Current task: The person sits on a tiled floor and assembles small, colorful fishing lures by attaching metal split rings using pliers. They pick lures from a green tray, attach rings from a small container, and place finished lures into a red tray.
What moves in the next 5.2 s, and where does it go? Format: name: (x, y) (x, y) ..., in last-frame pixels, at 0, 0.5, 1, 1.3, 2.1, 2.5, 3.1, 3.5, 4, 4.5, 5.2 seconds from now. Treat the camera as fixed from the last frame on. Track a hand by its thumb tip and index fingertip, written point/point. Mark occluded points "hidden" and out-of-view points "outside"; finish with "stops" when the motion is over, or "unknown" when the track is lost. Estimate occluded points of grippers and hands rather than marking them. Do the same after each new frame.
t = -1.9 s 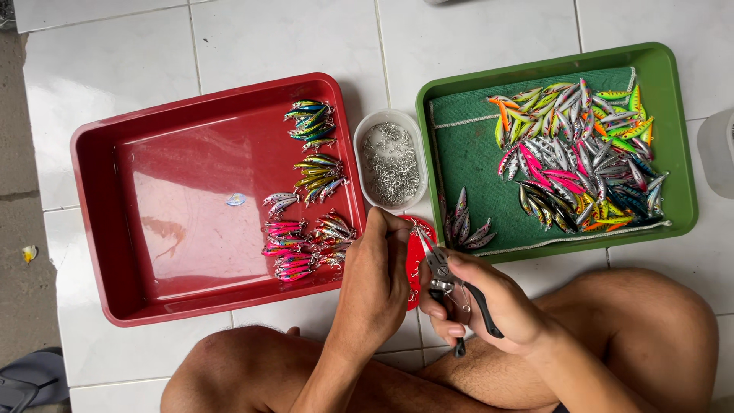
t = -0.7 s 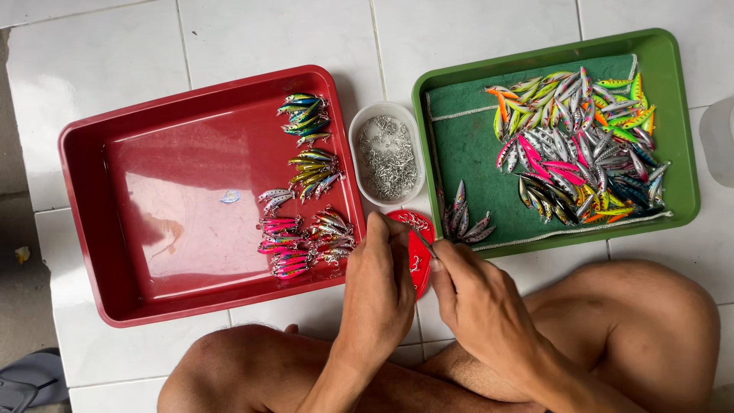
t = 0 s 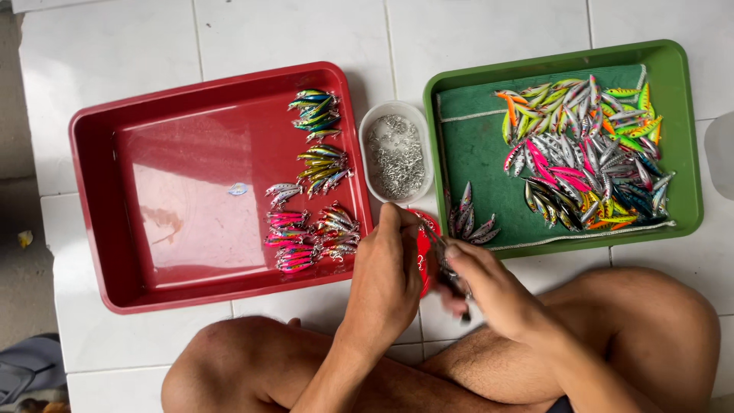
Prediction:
black-handled split ring pliers: (448, 271) (463, 282) (445, 284) (466, 292) (472, 253) (479, 254) (498, 260) (441, 286) (446, 291) (448, 291) (463, 266)
silver spotted fishing lure: hidden hidden hidden hidden (385, 234) (399, 240) (409, 252) (385, 239) (400, 244) (400, 245) (397, 227)
left hand: (416, 237)/(414, 235) (373, 239)/(386, 218) (386, 230)/(386, 205) (396, 248)/(391, 225) (425, 235)/(389, 192) (439, 242)/(404, 194) (446, 263)/(424, 204) (422, 242)/(390, 192) (432, 249)/(416, 194) (434, 251)/(421, 199) (415, 237)/(398, 207)
right hand: (444, 252)/(431, 269) (446, 288)/(460, 277) (438, 292)/(451, 275) (452, 304)/(458, 281) (450, 265)/(451, 249) (445, 266)/(459, 245) (464, 273)/(466, 260) (451, 290)/(424, 290) (458, 293)/(425, 299) (460, 292)/(428, 305) (469, 245)/(444, 264)

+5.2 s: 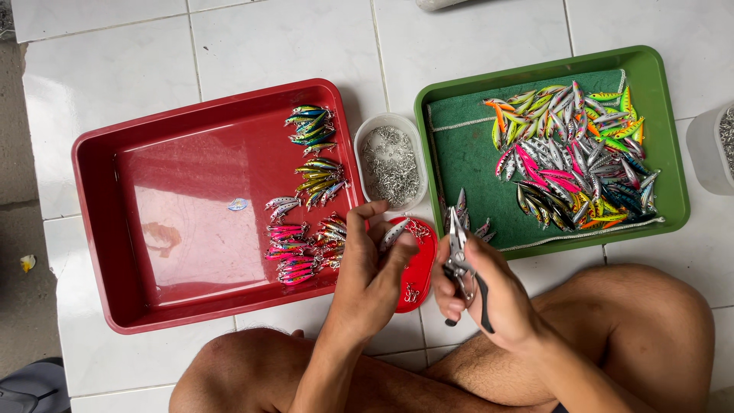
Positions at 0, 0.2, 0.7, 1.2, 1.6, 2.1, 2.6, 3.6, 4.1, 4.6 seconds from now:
black-handled split ring pliers: (460, 268) (465, 261) (446, 271) (443, 264) (439, 257) (443, 255) (439, 256) (437, 263) (441, 279) (444, 283)
silver spotted fishing lure: (395, 233) (407, 230) (408, 222) (414, 222) (413, 223) (417, 223) (413, 227) stops
left hand: (412, 242)/(395, 214) (403, 236)/(410, 229) (415, 236)/(419, 232) (419, 237)/(424, 235) (420, 238)/(425, 236) (422, 238)/(423, 243) (420, 242)/(416, 241) (412, 242)/(413, 238) (406, 243)/(405, 237) (413, 242)/(411, 241)
right hand: (464, 248)/(441, 268) (469, 238)/(446, 257) (444, 256)/(425, 275) (440, 258)/(427, 277) (440, 260)/(429, 277) (442, 260)/(446, 285) (440, 261)/(449, 285) (445, 263)/(439, 288) (436, 261)/(434, 291) (437, 261)/(429, 294)

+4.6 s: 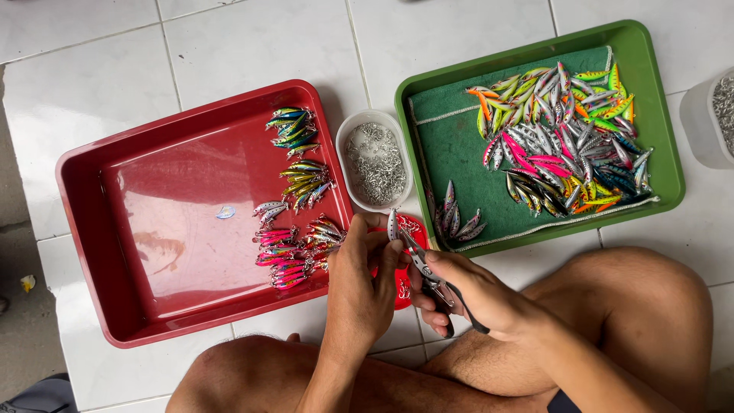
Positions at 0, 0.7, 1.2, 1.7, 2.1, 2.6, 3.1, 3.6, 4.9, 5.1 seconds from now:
black-handled split ring pliers: (432, 279) (427, 278) (438, 265) (489, 194) (458, 184) (474, 173) (458, 242) (422, 277) (482, 301) (479, 269)
silver spotted fishing lure: (392, 227) (342, 232) hidden hidden hidden hidden hidden hidden hidden hidden
pink and silver fishing lure: hidden hidden hidden hidden hidden (449, 180) (370, 230) (365, 203) (406, 277) (375, 241)
left hand: (396, 240)/(394, 240) (320, 250)/(328, 231) (226, 211)/(253, 204) (254, 206)/(263, 191) (260, 206)/(266, 189) (288, 193)/(284, 181) (371, 227)/(383, 218) (350, 215)/(368, 191) (417, 289)/(415, 298) (403, 246)/(409, 251)
right hand: (424, 257)/(418, 290) (416, 259)/(411, 287) (424, 245)/(413, 264) (467, 200)/(464, 197) (449, 191)/(459, 179) (451, 191)/(460, 179) (433, 264)/(436, 238) (424, 292)/(428, 272) (473, 319)/(461, 288) (471, 298)/(454, 252)

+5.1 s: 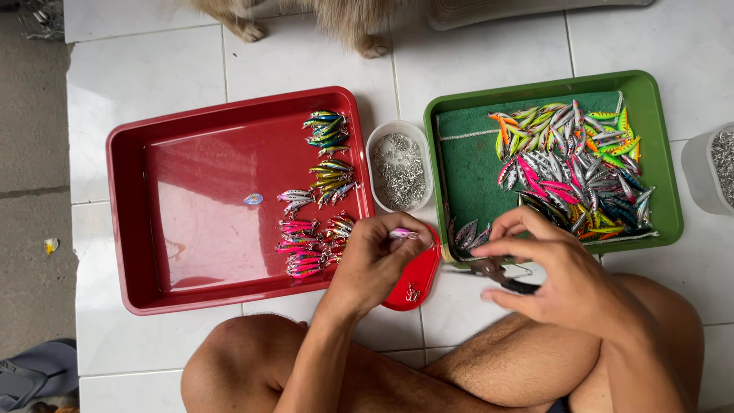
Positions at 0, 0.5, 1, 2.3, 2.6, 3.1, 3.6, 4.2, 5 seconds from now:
black-handled split ring pliers: (493, 271) (485, 240) (509, 245) (464, 290) (455, 285) (448, 272) (450, 266) (459, 256) (448, 256)
pink and silver fishing lure: (401, 234) (401, 243) (424, 240) (413, 229) (413, 229) (414, 230) (411, 224) (419, 228) (429, 227)
left hand: (426, 242)/(432, 246) (441, 231)/(446, 232) (460, 253)/(462, 248) (442, 232)/(438, 240) (439, 231)/(436, 240) (441, 231)/(435, 244) (424, 230)/(419, 218) (413, 215)/(428, 211) (436, 232)/(437, 236)
right hand: (483, 297)/(472, 252) (452, 247)/(470, 232) (463, 257)/(489, 241) (467, 267)/(450, 300) (459, 270)/(437, 299) (451, 270)/(426, 296) (455, 259)/(437, 288) (461, 243)/(440, 265) (449, 249)/(441, 282)

